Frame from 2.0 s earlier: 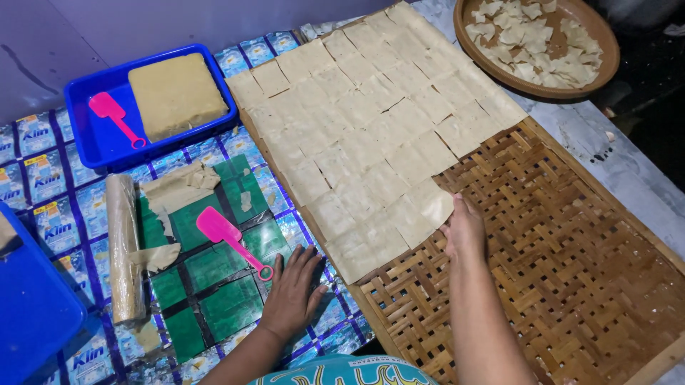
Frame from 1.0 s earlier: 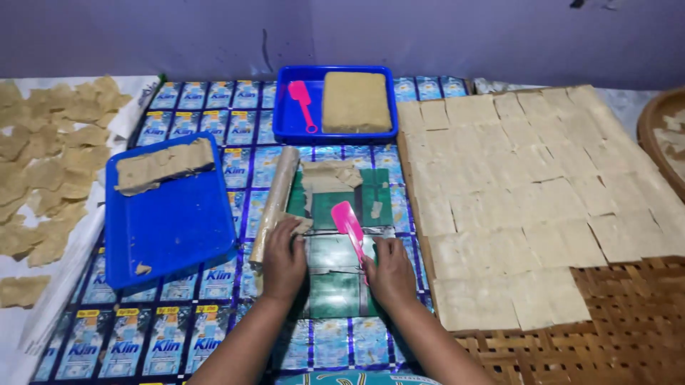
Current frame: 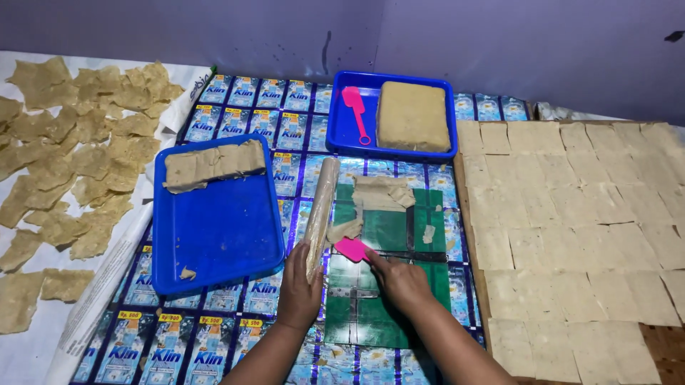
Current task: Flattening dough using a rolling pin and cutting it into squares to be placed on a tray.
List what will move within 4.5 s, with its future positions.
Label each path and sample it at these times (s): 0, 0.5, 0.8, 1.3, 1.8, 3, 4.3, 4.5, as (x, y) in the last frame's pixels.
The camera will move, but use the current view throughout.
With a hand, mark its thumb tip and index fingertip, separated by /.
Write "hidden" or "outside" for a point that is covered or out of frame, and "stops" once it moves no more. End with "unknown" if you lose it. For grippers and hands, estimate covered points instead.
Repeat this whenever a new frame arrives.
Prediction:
plastic-wrapped rolling pin: (319, 217) (319, 212) (322, 208) (323, 192) (323, 192) (383, 215) (376, 198) (377, 198)
pink plastic spatula: (369, 258) (366, 239) (418, 214) (418, 188) (421, 211) (375, 290) stops
ragged sheet of dough: (382, 194) (382, 194) (382, 194) (387, 194) (380, 205) (378, 202) (374, 210) (375, 210)
left hand: (321, 270)/(307, 245) (320, 268)/(317, 245) (317, 273)/(312, 248) (357, 190)/(367, 169) (361, 216)/(374, 204) (374, 236)/(383, 206) (347, 176)/(341, 182) (346, 181)/(345, 168)
right hand: (374, 270)/(368, 251) (376, 254)/(371, 232) (425, 220)/(419, 217) (424, 185)/(418, 184) (432, 222)/(421, 210) (397, 198)/(410, 205) (407, 178)/(413, 178) (407, 184)/(410, 165)

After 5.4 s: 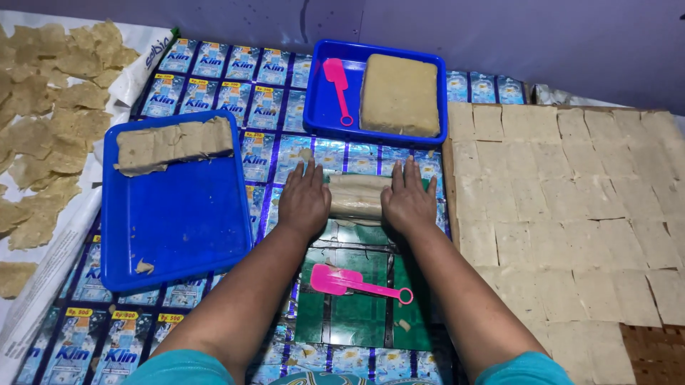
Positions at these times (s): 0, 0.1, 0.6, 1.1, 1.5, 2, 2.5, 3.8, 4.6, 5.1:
plastic-wrapped rolling pin: (356, 200) (355, 194) (356, 192) (349, 211) (349, 233) (353, 207) (358, 206) (356, 228) (359, 185) (353, 205)
ragged sheet of dough: (358, 196) (356, 194) (358, 200) (353, 196) (359, 204) (361, 200) (359, 199) (359, 211) (360, 212) (355, 203)
left hand: (325, 186)/(319, 168) (324, 176)/(319, 158) (325, 163)/(321, 141) (322, 207)/(318, 190) (318, 239)/(318, 215) (314, 215)/(314, 191) (322, 176)/(321, 152) (324, 207)/(318, 184) (330, 128)/(323, 108) (321, 182)/(318, 156)
right hand: (387, 188)/(399, 164) (388, 181)/(397, 155) (384, 163)/(396, 136) (377, 201)/(394, 179) (377, 232)/(398, 203) (386, 226)/(383, 194) (385, 170)/(395, 151) (383, 217)/(403, 193) (392, 141)/(408, 117) (378, 194)/(391, 169)

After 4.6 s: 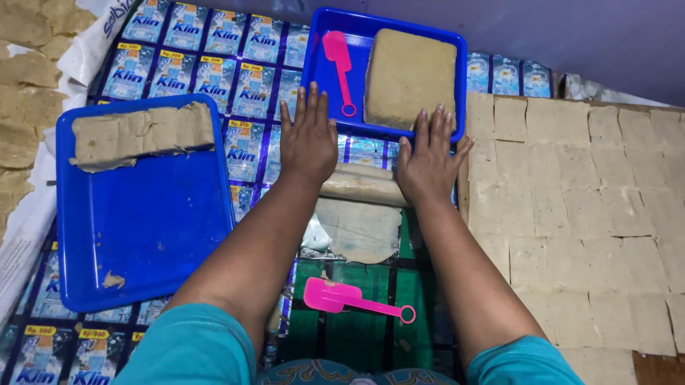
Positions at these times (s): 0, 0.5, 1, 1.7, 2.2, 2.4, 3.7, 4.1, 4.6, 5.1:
plastic-wrapped rolling pin: (362, 188) (354, 212) (349, 246) (275, 209) (292, 216) (294, 213) (292, 210) (289, 205) stops
pink plastic spatula: (354, 302) (354, 302) (354, 302) (344, 309) (348, 305) (371, 288) (388, 193) (449, 238) (440, 248) (379, 242)
left hand: (332, 121)/(324, 95) (319, 185)/(316, 154) (310, 254)/(309, 224) (280, 268)/(261, 237) (279, 271)/(260, 245) (274, 268)/(256, 242) (269, 263)/(262, 241) (278, 267)/(282, 250) stops
right hand: (402, 140)/(423, 112) (383, 200)/(399, 171) (375, 270)/(398, 235) (308, 332)/(312, 306) (327, 309)/(325, 289) (351, 289)/(348, 279) (357, 199)/(362, 198) (425, 241)/(423, 237) (411, 247)/(414, 249) (353, 245)/(350, 241)

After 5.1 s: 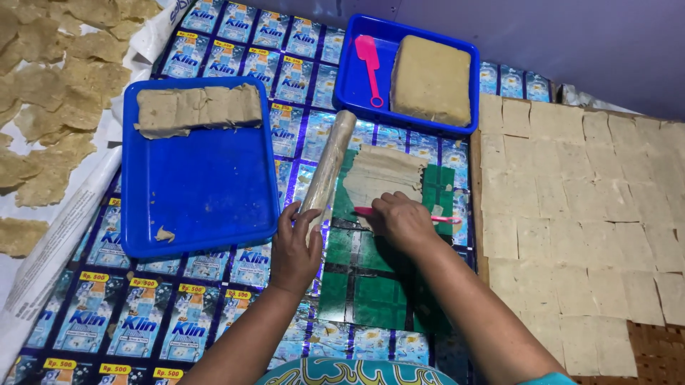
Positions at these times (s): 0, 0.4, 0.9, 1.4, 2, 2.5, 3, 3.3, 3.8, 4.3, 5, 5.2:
pink plastic spatula: (402, 215) (431, 260) (416, 265) (417, 225) (369, 260) (369, 235) (391, 206) (460, 256) (447, 209) (427, 257) (382, 269) (375, 275)
trimmed dough strip: hidden hidden hidden hidden hidden hidden hidden hidden hidden (382, 229) (341, 239) (337, 239)
right hand: (380, 216)/(376, 213) (424, 240)/(432, 247) (415, 244)/(421, 249) (418, 203)/(423, 208) (366, 237)/(373, 241) (368, 213)/(375, 216) (389, 200)/(398, 198) (457, 260)/(447, 244) (444, 207)/(428, 203) (429, 258)/(428, 261) (391, 285)/(389, 276) (383, 287)/(382, 282)

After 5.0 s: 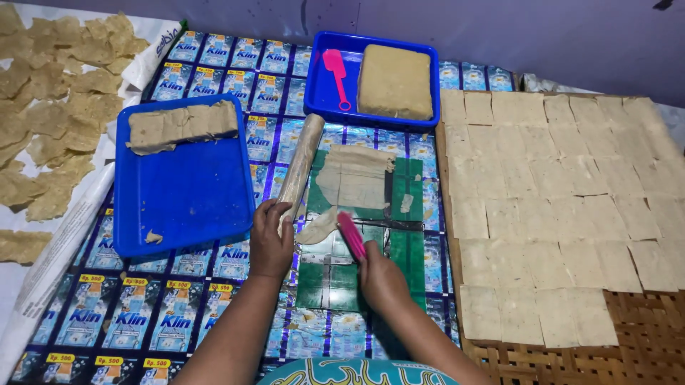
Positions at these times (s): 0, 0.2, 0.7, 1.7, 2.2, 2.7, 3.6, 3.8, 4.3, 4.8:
pink plastic spatula: (362, 253) (355, 259) (392, 218) (373, 208) (387, 218) (392, 213) stops
thin dough square: (362, 191) (362, 191) (362, 191) (356, 188) (354, 190) (464, 257) (647, 287) (647, 292) (639, 307) (639, 307)
left hand: (288, 220)/(292, 207) (289, 222)/(293, 209) (295, 225)/(300, 209) (331, 165)/(355, 185) (358, 183)/(360, 178) (445, 237)/(447, 229) (469, 286)/(473, 255) (470, 286)/(473, 254) (472, 284)/(474, 254) (406, 241)/(408, 218)
right hand: (363, 262)/(363, 255) (355, 264)/(356, 261) (381, 220)/(388, 223) (373, 222)/(377, 216) (393, 213)/(389, 213) (498, 260)/(482, 249) outside/(673, 303) outside/(675, 306) outside (446, 253)/(452, 253)

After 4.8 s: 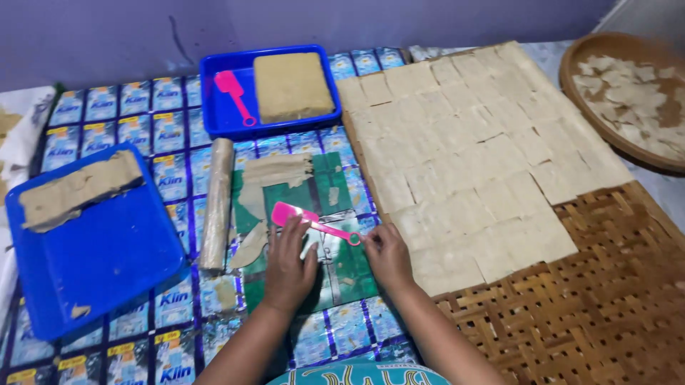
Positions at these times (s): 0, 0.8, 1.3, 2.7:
pink plastic spatula: (312, 224) (285, 249) (295, 222) (314, 176)
trimmed dough strip: (249, 246) (250, 238) (272, 198) (271, 188)
left hand: (317, 246)/(311, 223) (234, 265)/(213, 247) (239, 263)/(218, 245) (235, 267)/(212, 244)
right hand: (364, 243)/(369, 242) (300, 260)/(279, 251) (303, 223)/(298, 227) (318, 191)/(316, 176)

